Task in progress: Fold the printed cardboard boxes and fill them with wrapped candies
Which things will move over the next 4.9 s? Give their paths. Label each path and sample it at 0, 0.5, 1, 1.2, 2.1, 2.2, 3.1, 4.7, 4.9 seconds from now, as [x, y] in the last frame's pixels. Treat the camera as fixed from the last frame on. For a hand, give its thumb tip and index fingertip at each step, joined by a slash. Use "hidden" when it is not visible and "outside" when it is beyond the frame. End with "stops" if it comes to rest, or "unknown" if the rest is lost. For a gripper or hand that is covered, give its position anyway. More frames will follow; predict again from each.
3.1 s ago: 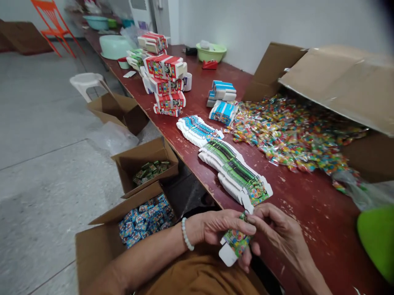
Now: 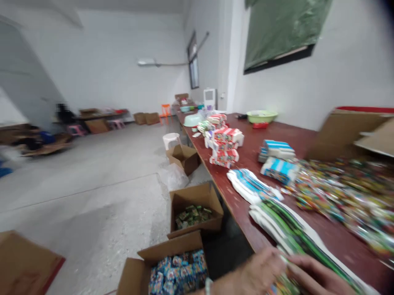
green printed candy box: [284, 283] [283, 293] outside outside outside [279, 293] [266, 291] hidden [206, 246]
left hand: [285, 264]/[297, 269] [285, 253]/[293, 255] unknown

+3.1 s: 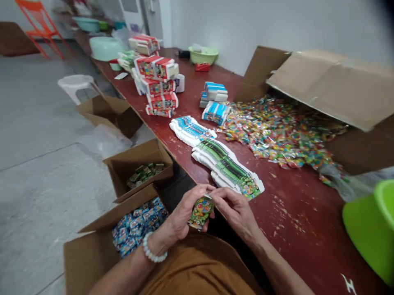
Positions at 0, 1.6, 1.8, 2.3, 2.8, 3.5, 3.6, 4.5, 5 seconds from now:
green printed candy box: [201, 211] hidden [149, 201] [123, 162] hidden hidden hidden hidden hidden
green printed candy box: [249, 188] [249, 188] [252, 184] [249, 188] [245, 186] [279, 212] [268, 208] [257, 217] [254, 199]
right hand: [212, 200]/[212, 203] [259, 182]/[265, 173] [253, 187]/[259, 181] [251, 190]/[257, 187] [253, 188]/[258, 190] [274, 197]/[272, 196] [261, 201]/[263, 195] [253, 222]/[255, 214] [253, 191]/[251, 199]

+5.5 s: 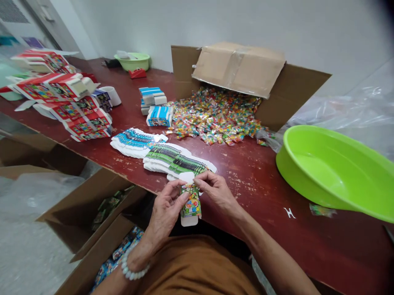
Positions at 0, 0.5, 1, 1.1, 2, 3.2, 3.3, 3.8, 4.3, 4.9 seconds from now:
green printed candy box: [191, 202] [184, 210] [187, 208] [187, 207] [189, 207] [145, 241] [152, 233] [159, 227] [164, 225] [158, 227]
wrapped colorful candy: hidden hidden hidden hidden hidden [184, 191] [167, 207] hidden hidden hidden
left hand: [190, 192]/[186, 185] [185, 183]/[194, 189] [186, 184]/[194, 182] [187, 183]/[193, 181] [189, 183]/[192, 181] [151, 236]/[153, 230] [158, 232]/[160, 222] [156, 201]/[170, 208] [157, 196]/[173, 193] [162, 202]/[172, 194]
right hand: [193, 182]/[194, 185] [192, 189]/[189, 192] [192, 190]/[193, 190] [192, 193]/[193, 194] [194, 191]/[194, 197] [189, 182]/[190, 179] [170, 199]/[171, 197] [166, 205]/[165, 193] [163, 208]/[164, 209] [163, 218]/[160, 216]

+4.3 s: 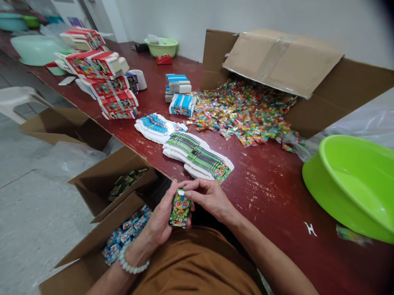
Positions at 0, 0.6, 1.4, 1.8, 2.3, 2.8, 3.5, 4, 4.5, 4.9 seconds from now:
green printed candy box: [221, 171] [221, 171] [221, 171] [221, 171] [226, 171] [219, 187] [210, 204] [211, 186] [211, 182] [210, 194]
right hand: [183, 193]/[182, 194] [180, 202]/[178, 200] [240, 147]/[244, 140] [228, 162]/[230, 155] [238, 163]/[237, 166] [218, 182]/[223, 174] [217, 202]/[219, 195] [217, 199]/[217, 187] [219, 172]/[218, 166] [215, 173]/[214, 175]

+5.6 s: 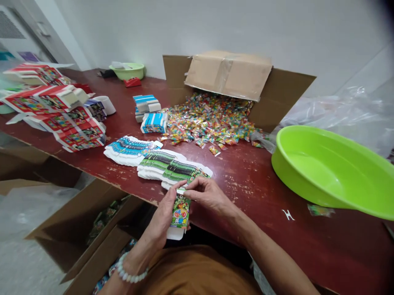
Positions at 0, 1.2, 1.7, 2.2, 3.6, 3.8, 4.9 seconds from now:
green printed candy box: [180, 212] [157, 259] [172, 220] [171, 219] [170, 223] [167, 230] [76, 200]
green printed candy box: [199, 175] [199, 175] [199, 175] [199, 175] [199, 175] [199, 175] [195, 182]
wrapped colorful candy: [214, 150] [214, 151] [181, 201] hidden hidden hidden hidden
left hand: [177, 186]/[183, 182] [163, 258]/[163, 246] [176, 222]/[179, 210] [175, 220]/[180, 203] [171, 203]/[176, 192] [164, 196]/[178, 194] [73, 195]/[75, 188]
right hand: [184, 192]/[189, 193] [214, 151]/[216, 152] [184, 195]/[180, 200] [179, 204]/[179, 207] [170, 208]/[172, 206] [171, 212]/[170, 214] [198, 177]/[200, 168]

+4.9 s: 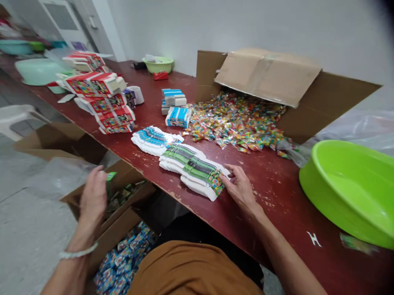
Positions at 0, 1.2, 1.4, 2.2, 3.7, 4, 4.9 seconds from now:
green printed candy box: [217, 182] [213, 203] [209, 215] [206, 204] [203, 212] stops
left hand: [109, 171]/[109, 166] [217, 217]/[219, 219] [220, 224]/[220, 225] [219, 207]/[215, 206] [199, 185]/[209, 190] [201, 187]/[210, 189] [202, 185]/[205, 182]
right hand: [219, 177]/[221, 168] [212, 202]/[214, 195] [216, 210]/[217, 208] [212, 203]/[210, 186] [205, 195]/[206, 193] [209, 194]/[210, 196] [208, 197]/[202, 200]

